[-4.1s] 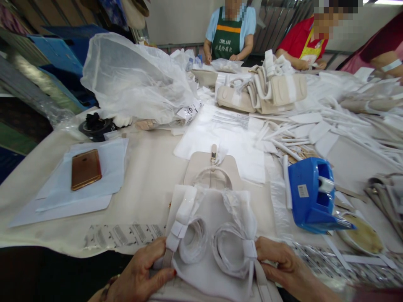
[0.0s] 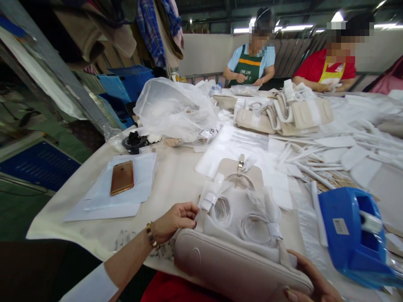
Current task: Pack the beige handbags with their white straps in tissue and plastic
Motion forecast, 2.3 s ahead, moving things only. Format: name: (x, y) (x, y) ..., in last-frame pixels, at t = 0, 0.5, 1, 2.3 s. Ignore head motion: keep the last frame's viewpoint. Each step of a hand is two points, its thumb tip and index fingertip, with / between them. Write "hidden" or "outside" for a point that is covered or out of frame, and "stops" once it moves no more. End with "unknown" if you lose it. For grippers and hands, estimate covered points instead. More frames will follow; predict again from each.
left hand: (198, 227)/(201, 217) (196, 231)/(188, 223) (195, 268)/(198, 234) (204, 222)/(198, 215)

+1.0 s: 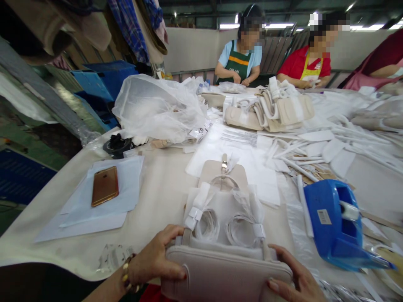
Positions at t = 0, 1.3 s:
left hand: (186, 282)/(190, 242) (195, 228)/(190, 220)

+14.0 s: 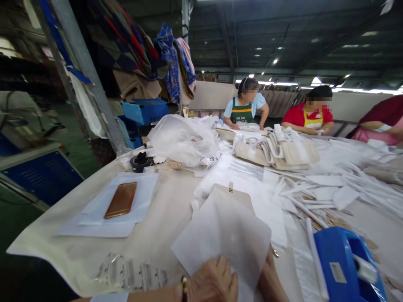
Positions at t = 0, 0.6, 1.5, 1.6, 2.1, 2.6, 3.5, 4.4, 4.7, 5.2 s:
white tissue sheet: (222, 247) (230, 245) (236, 236) (235, 239) (232, 234) (232, 236) (233, 223) (233, 220) (233, 219) (233, 224)
left hand: (234, 284)/(234, 277) (253, 284)/(250, 260) (233, 244)/(238, 227) (233, 243)/(238, 227) (233, 239)/(239, 223) unknown

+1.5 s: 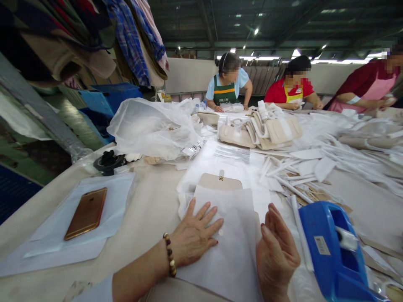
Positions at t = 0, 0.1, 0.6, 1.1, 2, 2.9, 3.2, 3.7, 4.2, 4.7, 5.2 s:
beige handbag with wrapped straps: (217, 237) (217, 237) (217, 237) (217, 237) (217, 237) (217, 237) (217, 237) (217, 237) (217, 237) (226, 232) (210, 228)
white tissue sheet: (217, 245) (218, 244) (215, 237) (216, 237) (217, 223) (217, 218) (217, 217) (216, 223) (221, 236) (217, 227) (216, 247)
right hand: (265, 227)/(274, 214) (255, 234)/(262, 218) (220, 233)/(222, 216) (233, 218)/(228, 209) (232, 219)/(229, 208) (231, 226)/(233, 215) (229, 224)/(235, 221) (229, 225)/(235, 217) (231, 215)/(234, 210) (224, 177)/(227, 178) (237, 221)/(228, 215)

